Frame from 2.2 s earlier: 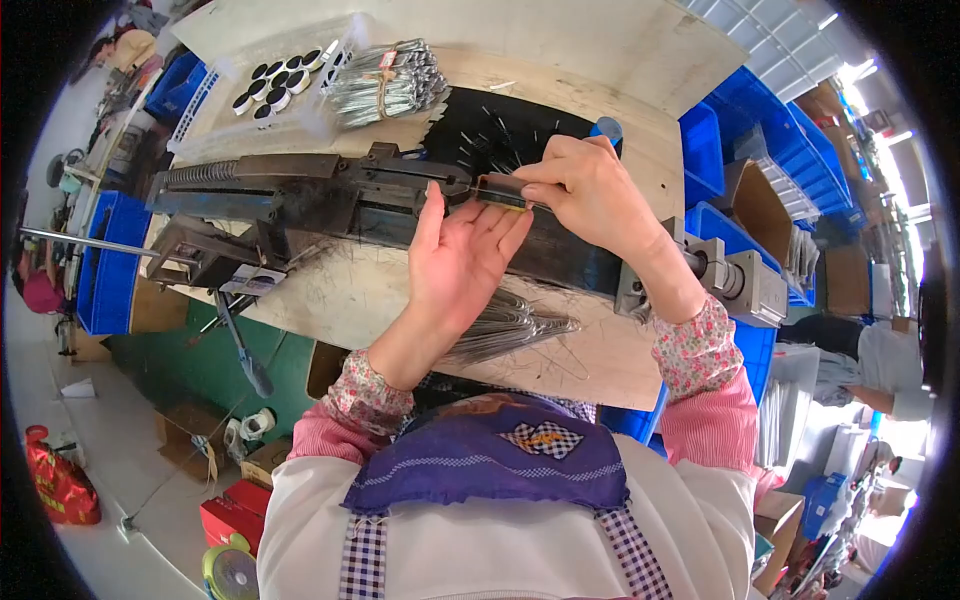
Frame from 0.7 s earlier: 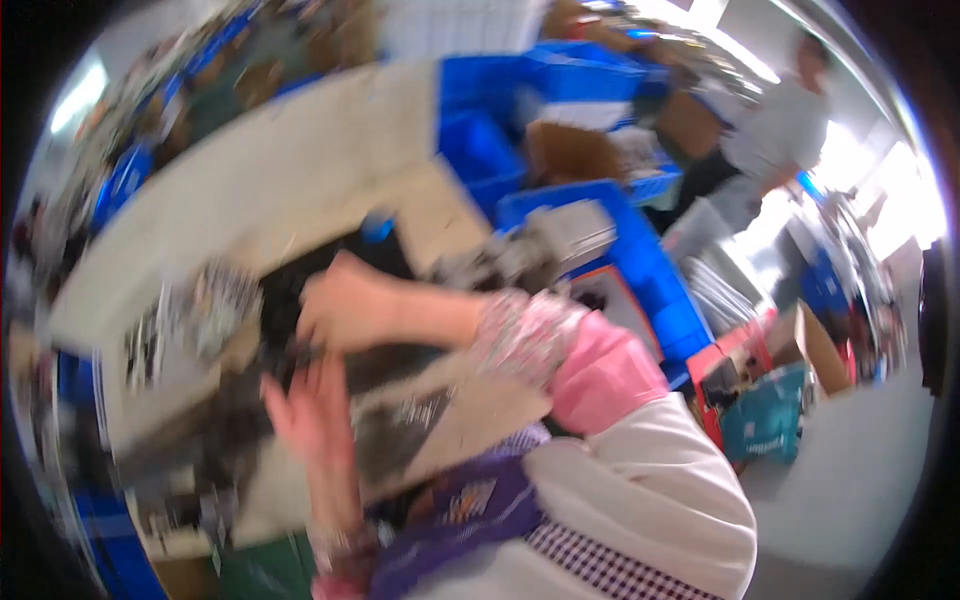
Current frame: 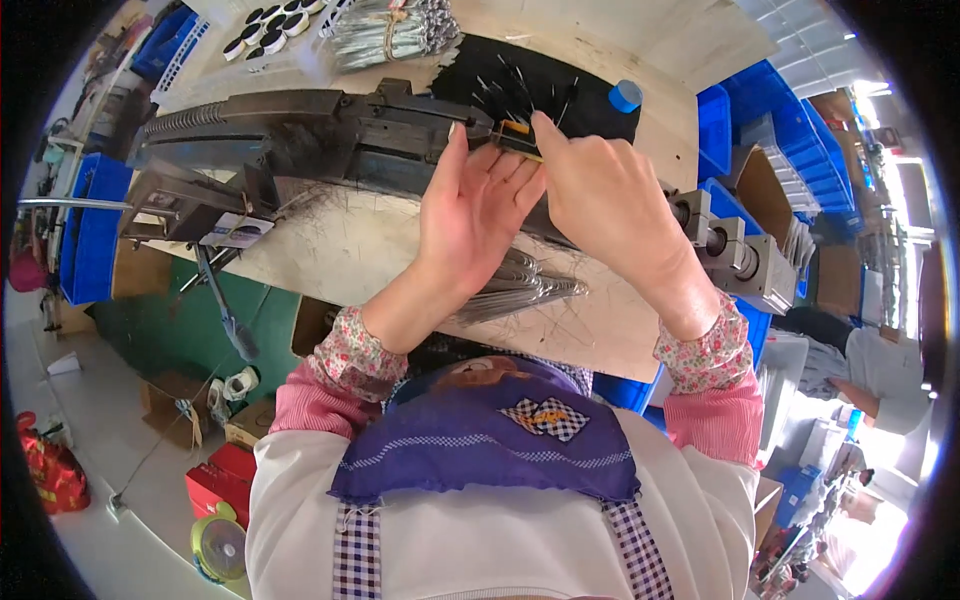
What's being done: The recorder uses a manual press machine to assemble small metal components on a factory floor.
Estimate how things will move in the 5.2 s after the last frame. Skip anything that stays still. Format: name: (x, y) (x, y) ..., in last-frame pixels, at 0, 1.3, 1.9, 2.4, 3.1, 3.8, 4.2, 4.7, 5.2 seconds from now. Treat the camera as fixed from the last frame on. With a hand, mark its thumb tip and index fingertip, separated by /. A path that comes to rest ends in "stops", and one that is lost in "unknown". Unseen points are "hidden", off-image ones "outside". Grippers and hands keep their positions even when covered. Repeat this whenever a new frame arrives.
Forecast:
small yellow tray: (518, 138) (550, 204) stops
flat gray metal plate: (521, 144) (700, 357) (658, 345) (664, 305) (636, 305) (640, 305) (617, 305) (598, 306) (606, 305)
hairpin-shaped metal wire: hidden hidden (603, 323) (595, 310) (573, 322) (568, 317) hidden hidden hidden
left hand: (454, 128)/(523, 134) (196, 218)/(121, 259) (411, 17)/outside (278, 264)/(294, 249) (245, 206)/(204, 241) (245, 215)/(203, 250) (198, 255)/(144, 272) (156, 190)/(101, 204) (361, 113)/(323, 28)
right hand: (555, 176)/(552, 131) (675, 340)/(678, 341) (628, 328)/(635, 326) (632, 296)/(629, 298) (602, 300)/(601, 305) (606, 302)/(605, 307) (587, 306)/(585, 303) (582, 306)/(575, 299) (587, 324)/(594, 309)

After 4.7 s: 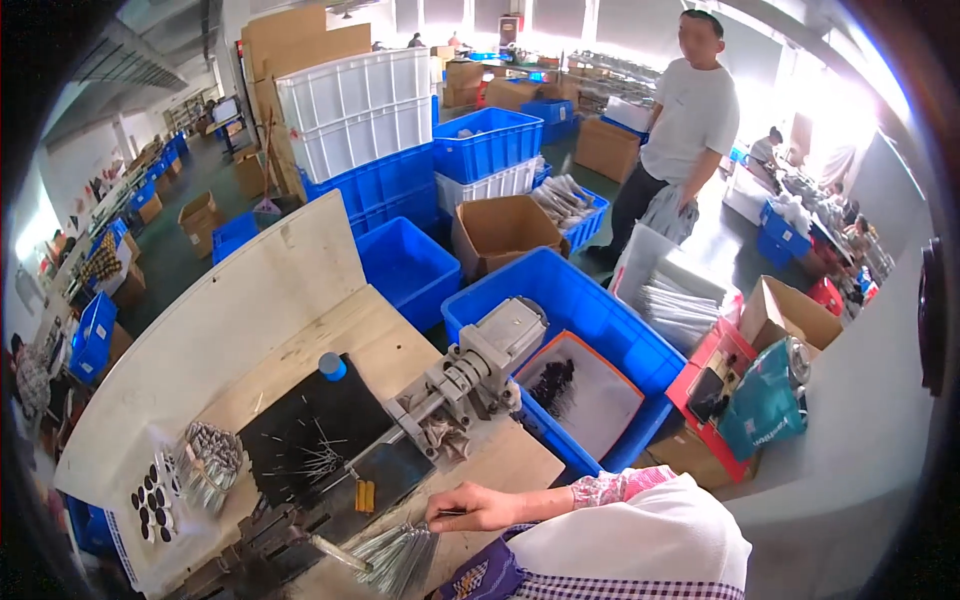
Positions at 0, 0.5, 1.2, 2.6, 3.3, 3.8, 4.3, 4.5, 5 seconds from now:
flat gray metal plate: (447, 514) (404, 547) (328, 480) (298, 503) (360, 478) hidden hidden hidden hidden
hairpin-shaped metal wire: (339, 472) (339, 472) (313, 484) hidden hidden hidden hidden hidden hidden
hairpin-shaped metal wire: hidden hidden (307, 531) (302, 504) (315, 499) stops
right hand: (435, 529)/(433, 527) (407, 566)/(402, 555) (344, 473)/(336, 473) (305, 505)/(302, 497) (374, 480)/(358, 473) (378, 469)/(374, 462) (375, 466)/(376, 456) (394, 486)/(388, 480) (384, 486)/(368, 476)

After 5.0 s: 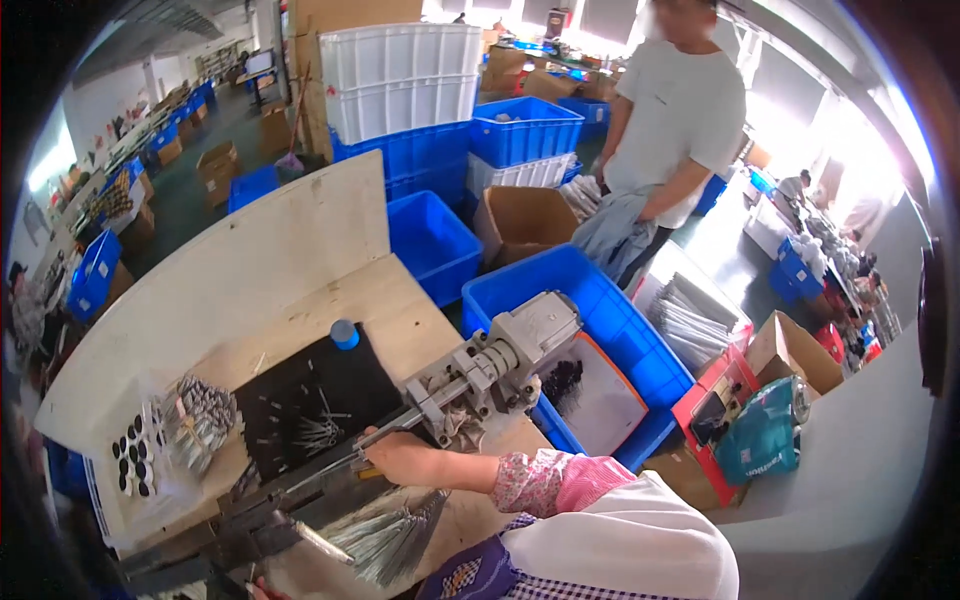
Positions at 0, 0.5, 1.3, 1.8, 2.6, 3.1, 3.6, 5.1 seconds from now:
tuft of black bristles: hidden (254, 582) (355, 512) (354, 507) (352, 512) (351, 514) (349, 510) hidden
left hand: (261, 588)/(248, 580) (251, 584)/(264, 580) (359, 519)/(354, 513) (358, 513)/(353, 508) (357, 515)/(356, 518) (356, 516)/(356, 522) (353, 513)/(354, 518) (344, 463)/(358, 474)

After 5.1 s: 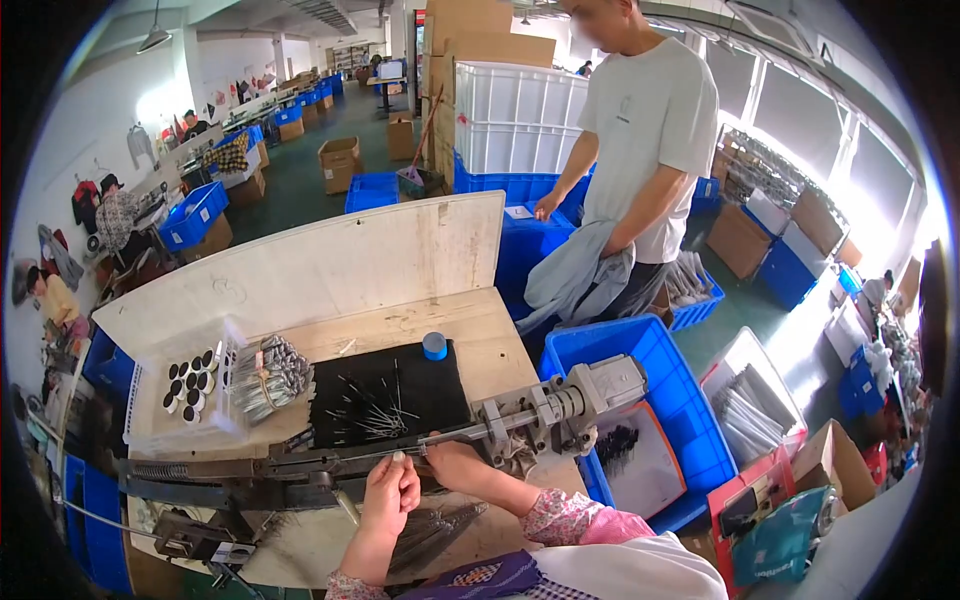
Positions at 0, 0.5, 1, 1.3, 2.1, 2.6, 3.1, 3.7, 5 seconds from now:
small yellow tray: (423, 469) (421, 471) (422, 469) (410, 463) (373, 444) (383, 450) (380, 441) (376, 449) (364, 453)
flat gray metal plate: hidden hidden hidden hidden hidden hidden (382, 408) (370, 429) (363, 442)
left hand: (400, 455)/(408, 468) (372, 456)/(386, 467) (365, 455)/(381, 468) (367, 454)/(383, 467) (375, 448)/(389, 459) (380, 453)/(392, 460) (360, 453)/(392, 456) (325, 464)/(386, 434) (312, 465)/(369, 441)
right hand: (430, 464)/(431, 455) (430, 464)/(430, 455) (429, 464)/(430, 453) (447, 494)/(450, 486) (385, 439)/(380, 434) (390, 440)/(389, 436) (380, 433)/(379, 434) (389, 435)/(375, 424) (384, 439)/(374, 433)

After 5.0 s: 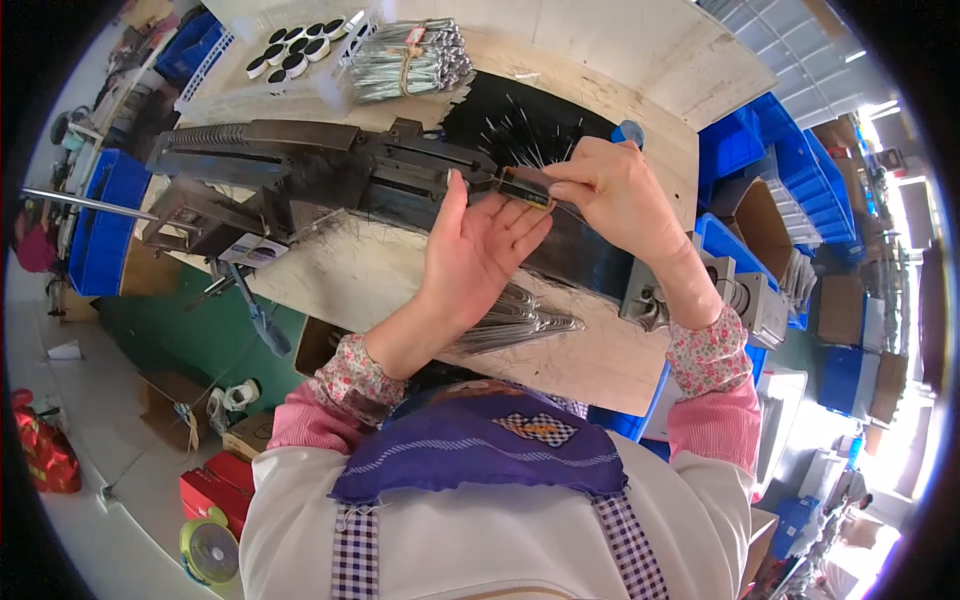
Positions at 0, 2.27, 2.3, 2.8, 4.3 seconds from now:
small yellow tray: (523, 190) (532, 240) stops
flat gray metal plate: (530, 178) (566, 316) (569, 316) (706, 336) (577, 203)
blue-handled lever: (270, 333) (243, 332) (229, 340) (260, 342) (260, 342)
hairpin-shaped metal wire: (537, 196) (537, 196) (537, 196) (537, 196) (557, 185)
hairpin-shaped metal wire: hidden hidden hidden (606, 340) (571, 215)
left hand: (449, 170)/(536, 181) (249, 322)/(199, 307) (235, 332)/(189, 319) (470, 346)/(437, 270) (534, 214)/(528, 213)
right hand: (561, 190)/(550, 176) (544, 314)/(550, 304) (548, 311)/(553, 302) (678, 314)/(673, 312) (575, 211)/(580, 200)

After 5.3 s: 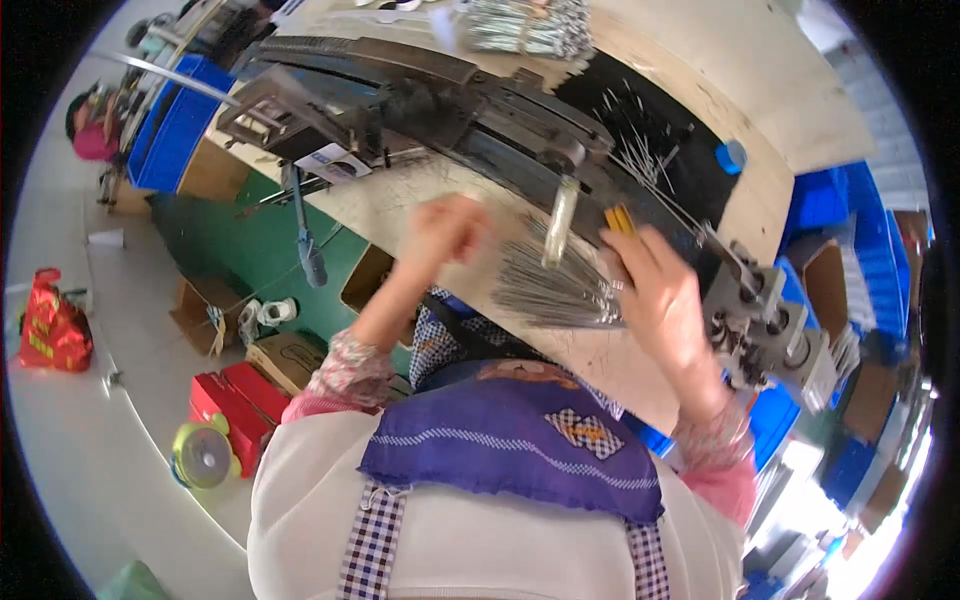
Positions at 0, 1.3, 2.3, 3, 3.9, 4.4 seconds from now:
small yellow tray: (619, 222) (617, 165) (633, 182) (629, 173) (630, 194) (615, 227)
flat gray metal plate: (615, 265) hidden (662, 167) (644, 165) (615, 278) (600, 322)
blue-handled lever: (312, 259) (312, 259) (312, 259) (312, 259) (312, 259) (302, 197)
left hand: (483, 205)/(485, 220) (635, 182)/(644, 206) (567, 144)/(649, 175) (571, 135)/(645, 166) (619, 175)/(638, 185) (334, 235)/(284, 199)
right hand: (619, 241)/(622, 218) (662, 168)/(649, 147) (679, 188)/(669, 163) (668, 179)/(662, 166) (658, 264)/(661, 242) (613, 327)/(615, 309)

